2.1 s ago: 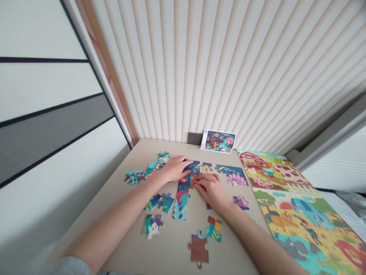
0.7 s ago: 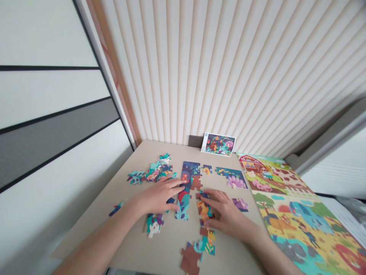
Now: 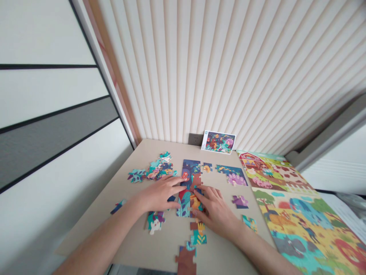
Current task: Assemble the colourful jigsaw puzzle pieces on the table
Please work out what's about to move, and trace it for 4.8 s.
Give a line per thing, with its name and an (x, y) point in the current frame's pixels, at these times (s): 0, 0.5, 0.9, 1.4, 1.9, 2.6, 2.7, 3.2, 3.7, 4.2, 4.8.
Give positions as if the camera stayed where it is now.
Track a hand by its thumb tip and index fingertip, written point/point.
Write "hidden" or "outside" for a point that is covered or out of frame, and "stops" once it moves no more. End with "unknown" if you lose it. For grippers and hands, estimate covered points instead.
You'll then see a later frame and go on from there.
teal puzzle piece with yellow leaf: (198, 233) (199, 235) (199, 235) (199, 235) (207, 237) (238, 223) (238, 223) (238, 223) (238, 223) hidden hidden
left hand: (178, 207)/(187, 189) (179, 207)/(187, 190) (183, 212)/(194, 193) (183, 212)/(194, 194) (183, 212)/(196, 193) (183, 209)/(197, 195) (183, 210)/(196, 197) (184, 209)/(198, 199) (185, 210)/(197, 201) (183, 207)/(197, 200) (184, 209)/(195, 197)
right hand: (195, 211)/(192, 192) (194, 211)/(192, 193) (194, 213)/(193, 193) (198, 209)/(194, 193) (218, 252)/(207, 236) (197, 211)/(194, 198) (199, 213)/(194, 202) (198, 218)/(195, 209) (201, 218)/(195, 212) (199, 217)/(197, 214) (199, 203)/(194, 194)

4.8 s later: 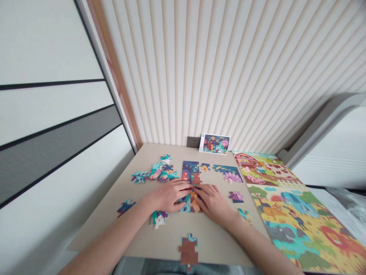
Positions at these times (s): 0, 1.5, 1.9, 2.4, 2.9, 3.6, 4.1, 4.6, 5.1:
blue and orange puzzle piece: (196, 192) (197, 191) (198, 192) (198, 192) (196, 192) (196, 191) (196, 192) (197, 193) (191, 185)
yellow-orange puzzle piece: (196, 205) (196, 200) (198, 204) (197, 206) (196, 206) (198, 205) (197, 206) (215, 183) (213, 189)
left hand: (185, 205)/(194, 193) (185, 203)/(197, 194) (185, 203)/(197, 195) (184, 203)/(196, 195) (185, 201)/(194, 194) (184, 199)/(192, 197) (185, 200)/(197, 195) (197, 200)/(197, 192) (193, 190)/(195, 182)
right hand: (199, 199)/(193, 191) (204, 208)/(199, 206) (205, 200)/(201, 200) (203, 200)/(199, 200) (203, 200)/(197, 197) (205, 200)/(197, 193) (204, 201)/(196, 195) (221, 184)/(218, 184) (212, 192)/(208, 185)

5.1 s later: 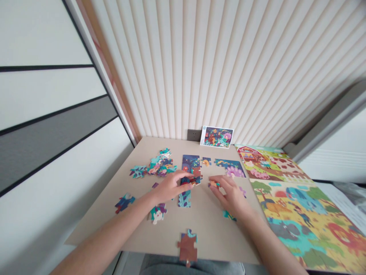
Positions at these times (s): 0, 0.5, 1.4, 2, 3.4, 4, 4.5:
blue and orange puzzle piece: (190, 180) (196, 188) stops
left hand: (193, 186)/(195, 177) (191, 194)/(193, 178) stops
right hand: (212, 188)/(208, 181) (201, 194)/(196, 187) (198, 191)/(193, 188) stops

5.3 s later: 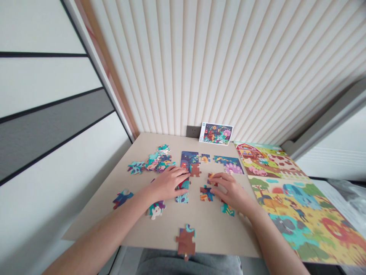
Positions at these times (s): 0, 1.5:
yellow-orange puzzle piece: (212, 180) (194, 182)
right hand: (213, 190)/(209, 183) (200, 189)/(196, 186)

